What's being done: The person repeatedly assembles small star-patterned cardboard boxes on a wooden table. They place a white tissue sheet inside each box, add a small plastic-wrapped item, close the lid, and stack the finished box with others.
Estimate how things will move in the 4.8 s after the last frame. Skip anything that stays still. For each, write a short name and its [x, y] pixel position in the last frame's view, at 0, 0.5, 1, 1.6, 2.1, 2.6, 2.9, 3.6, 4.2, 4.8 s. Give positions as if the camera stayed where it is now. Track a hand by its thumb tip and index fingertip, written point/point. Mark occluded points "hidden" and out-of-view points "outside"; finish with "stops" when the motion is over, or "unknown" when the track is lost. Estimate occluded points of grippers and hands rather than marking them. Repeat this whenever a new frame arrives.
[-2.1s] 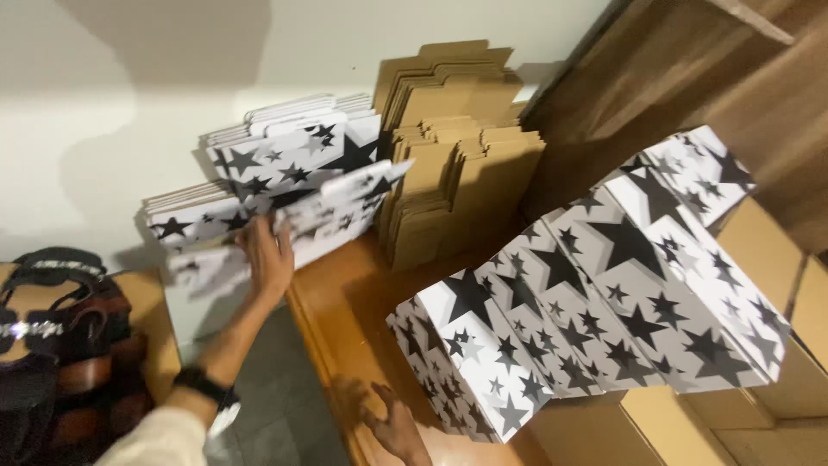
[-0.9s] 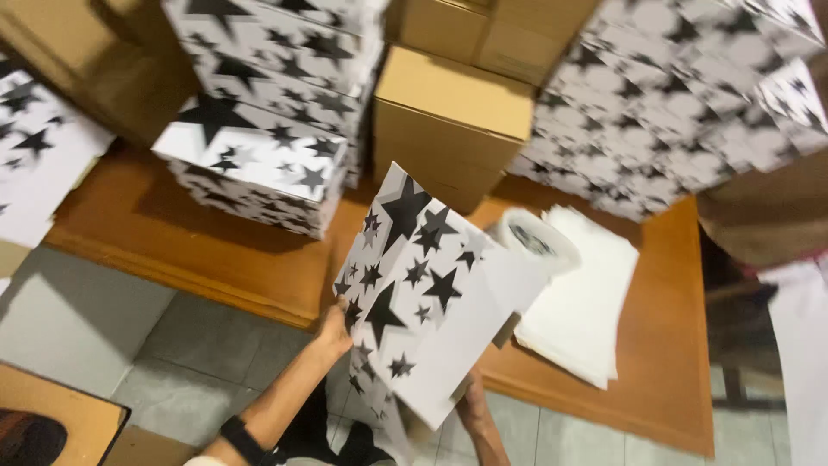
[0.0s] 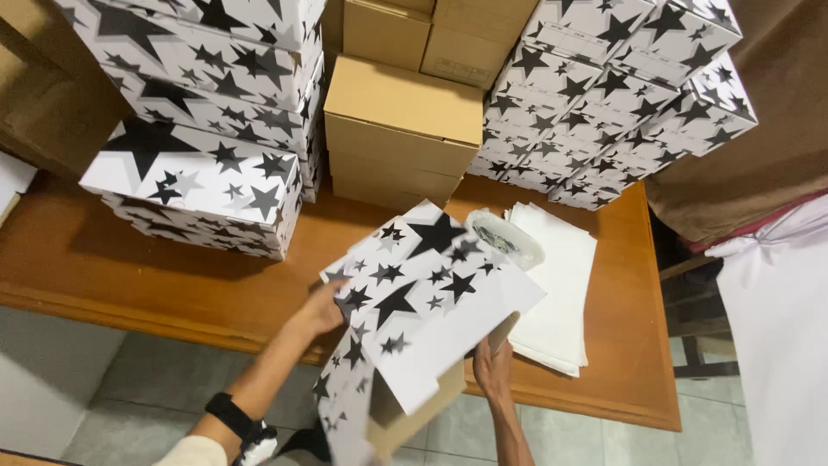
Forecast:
star-patterned cardboard box: [414, 311] [403, 322] [392, 297] [391, 290] [397, 298] [399, 282] [399, 275] [396, 276] [414, 300] [403, 270]
left hand: [349, 281]/[360, 280] [383, 354]/[384, 286] [340, 316]/[380, 283] [399, 326]/[384, 280] [406, 300]/[404, 272] [358, 303]/[319, 262] [354, 295]/[321, 261] [352, 291]/[314, 264] [338, 311]/[332, 302] [297, 269]/[297, 258]
right hand: [480, 328]/[478, 328] [465, 331]/[484, 300] [484, 333]/[483, 318] [446, 303]/[466, 283] [439, 315]/[447, 278] [450, 305]/[465, 277] [449, 349]/[452, 285] [439, 301]/[467, 272] [475, 317]/[488, 284] [356, 311]/[364, 272]

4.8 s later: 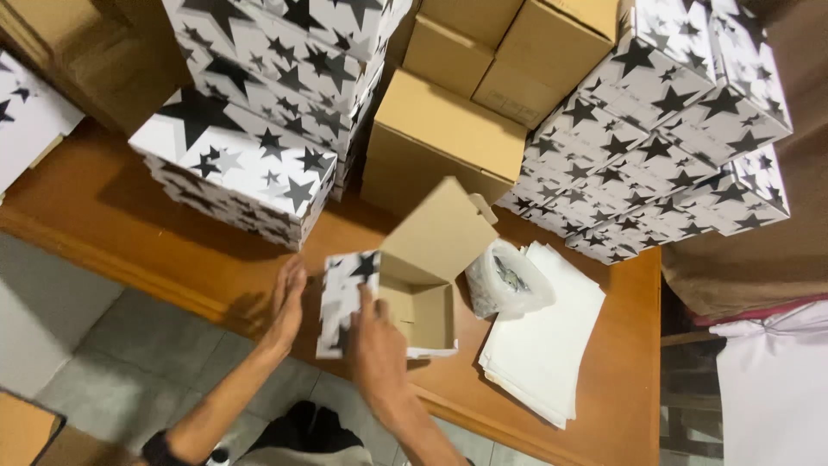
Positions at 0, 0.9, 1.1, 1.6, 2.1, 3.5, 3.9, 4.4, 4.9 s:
star-patterned cardboard box: [404, 291] [444, 298] [438, 296] [427, 286] [441, 287] [419, 268] stops
white tissue sheet: [543, 334] [543, 334] [543, 334] [529, 320] [557, 328] [451, 325] [403, 297] [398, 303] [393, 312]
left hand: [298, 270]/[299, 258] [439, 352]/[449, 317] [452, 378]/[474, 346] [447, 351]/[430, 338] [451, 335]/[440, 332] [417, 314]/[422, 316] [371, 284]/[365, 280] [383, 296]/[384, 283] [369, 327]/[369, 309]
right hand: [351, 324]/[366, 287] [536, 368]/[549, 366] [542, 376]/[568, 377] [544, 368]/[551, 369] [578, 366]/[576, 371] [519, 356]/[506, 343] [445, 329]/[456, 304] [434, 315]/[464, 281] [406, 332]/[399, 311]

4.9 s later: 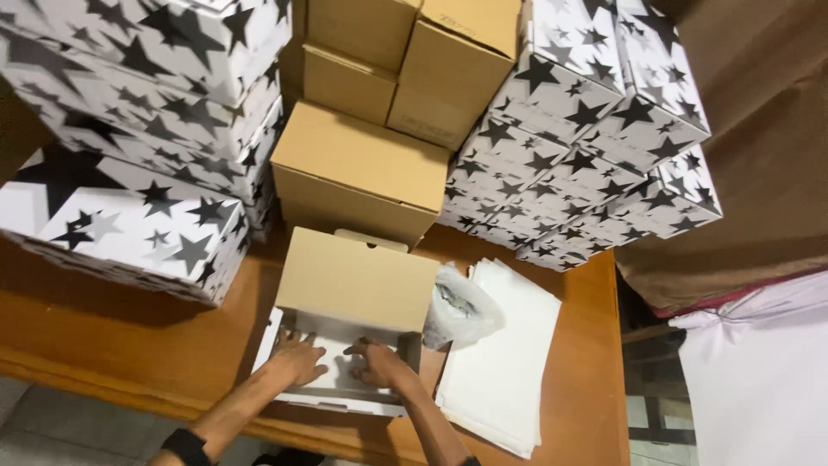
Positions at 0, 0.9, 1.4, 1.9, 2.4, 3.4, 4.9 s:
star-patterned cardboard box: [349, 330] [366, 324] [356, 320] [351, 328] [346, 363] [319, 322] [332, 319]
small plastic-wrapped packet: hidden hidden [481, 294] [354, 365] hidden hidden hidden
left hand: [319, 371]/[320, 351] [304, 339]/[312, 321] [286, 343]/[278, 306] [300, 304]/[270, 273] [254, 309]/[292, 301] [268, 312]/[259, 288] [284, 315]/[263, 285]
right hand: [358, 373]/[350, 350] [449, 298]/[454, 297] [474, 290]/[476, 291] [427, 306]/[439, 287] [481, 342]/[443, 324] [409, 353]/[416, 331] [415, 334]/[432, 312]

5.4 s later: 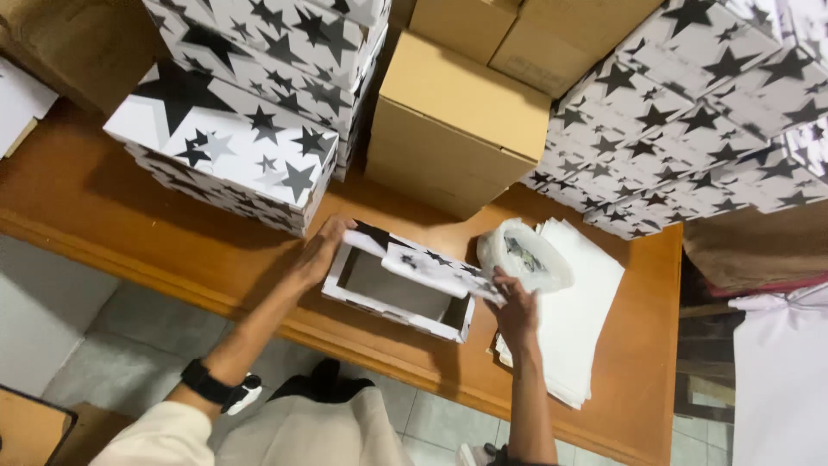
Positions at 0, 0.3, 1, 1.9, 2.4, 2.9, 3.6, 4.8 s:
left hand: [336, 224]/[349, 220] [362, 315]/[337, 246] [369, 303]/[344, 263] [365, 303]/[384, 288] [378, 310]/[382, 288] [381, 314]/[380, 290] [382, 317]/[381, 292] [376, 310]/[383, 291]
right hand: [521, 290]/[497, 278] [441, 336]/[462, 304] [423, 322]/[447, 308] [406, 323]/[406, 310] [401, 326]/[398, 312] [397, 327]/[396, 312] [396, 329]/[396, 316] [397, 323]/[397, 309]

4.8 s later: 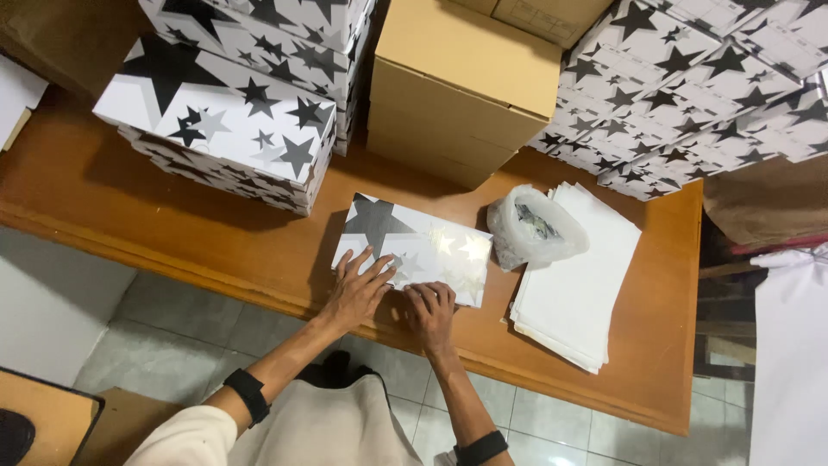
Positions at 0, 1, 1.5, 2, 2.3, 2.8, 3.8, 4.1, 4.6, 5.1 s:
star-patterned cardboard box: [413, 251] [411, 255] [414, 260] [424, 184] [264, 110] [187, 81] [143, 60] stops
star-patterned cardboard box: outside outside outside outside outside outside outside outside [175, 281] [402, 336]
left hand: [386, 289]/[393, 270] [389, 295]/[388, 274] [354, 286]/[319, 261] [310, 228]/[259, 196] [204, 166]/[139, 137] [184, 147]/[102, 103] outside outside [88, 321]/[104, 306] [319, 327]/[327, 329]
right hand: [409, 300]/[408, 286] [405, 298]/[422, 280] [458, 301]/[483, 281] [501, 270]/[519, 219] [381, 218]/[411, 158] [296, 196]/[334, 141] outside [111, 195]/[148, 148] [321, 287]/[325, 279] [496, 360]/[506, 326]

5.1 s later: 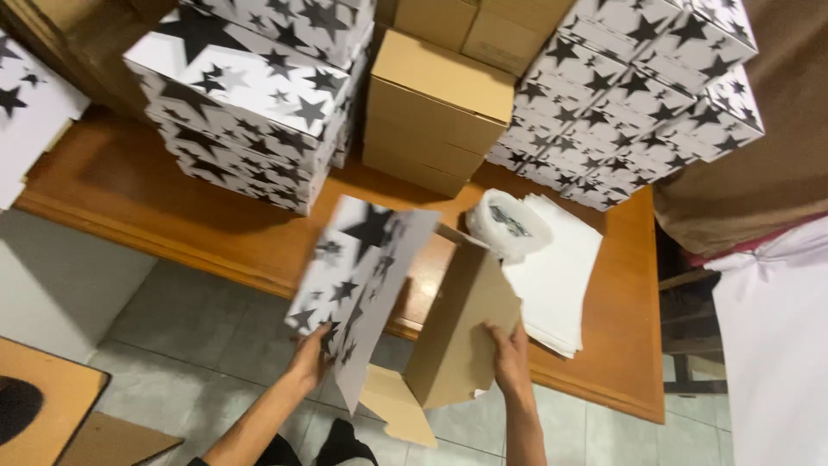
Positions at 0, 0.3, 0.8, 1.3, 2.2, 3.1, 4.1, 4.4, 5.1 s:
star-patterned cardboard box: [408, 311] [434, 278] [413, 283] [406, 284] [389, 271] [405, 257] [409, 259] [409, 258] [411, 269]
left hand: [327, 324]/[334, 330] [378, 310]/[353, 289] [369, 281]/[392, 250] [343, 247]/[365, 244] [380, 265]/[390, 261] [359, 247]/[337, 242] [375, 269]/[348, 234] [377, 268]/[346, 237] [350, 278]/[346, 269]
right hand: [489, 323]/[496, 299] [480, 318]/[497, 299] [470, 291]/[502, 275] [491, 308]/[493, 290] [447, 289]/[461, 274] [453, 305]/[447, 303] [442, 291]/[486, 273] [445, 291]/[475, 268] [486, 291]/[474, 274]

